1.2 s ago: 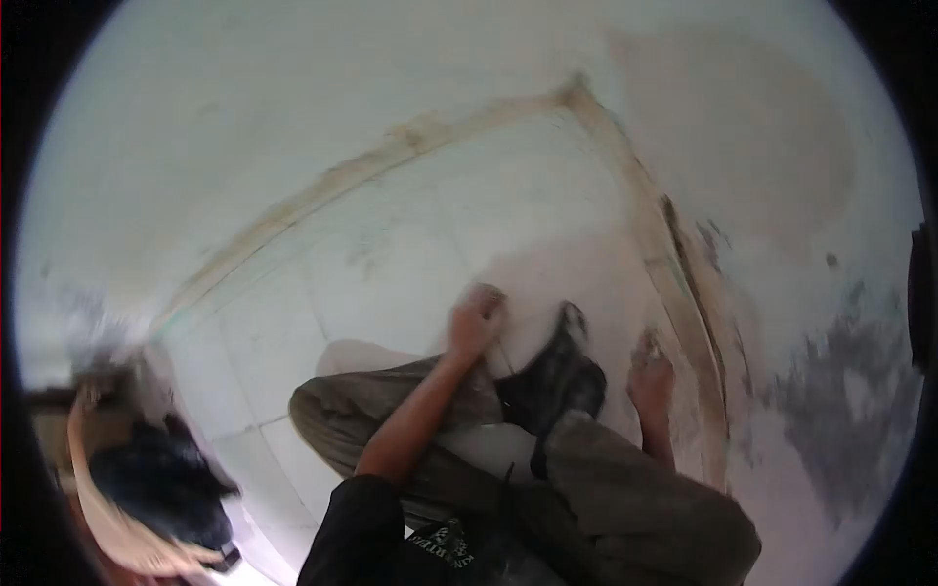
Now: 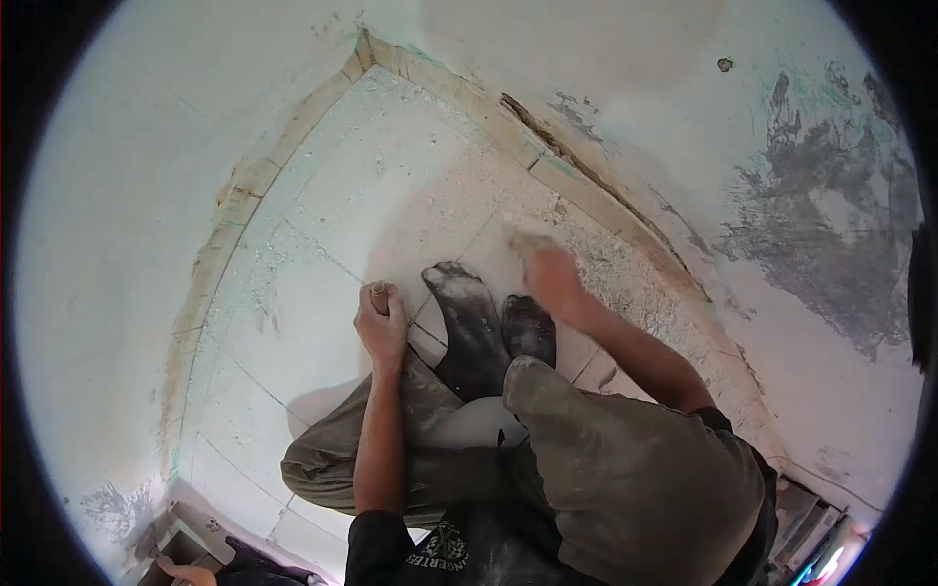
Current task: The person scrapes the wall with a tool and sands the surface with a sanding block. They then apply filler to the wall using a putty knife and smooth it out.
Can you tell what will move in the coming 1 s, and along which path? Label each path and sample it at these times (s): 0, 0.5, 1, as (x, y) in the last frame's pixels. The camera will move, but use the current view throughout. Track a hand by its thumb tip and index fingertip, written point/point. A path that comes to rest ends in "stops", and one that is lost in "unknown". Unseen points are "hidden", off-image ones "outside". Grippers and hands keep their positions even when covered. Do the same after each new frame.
small dusty brush: (526, 245) (485, 234) (536, 175)
right hand: (524, 265)/(516, 243) (474, 228)/(485, 221) (528, 180)/(532, 175)

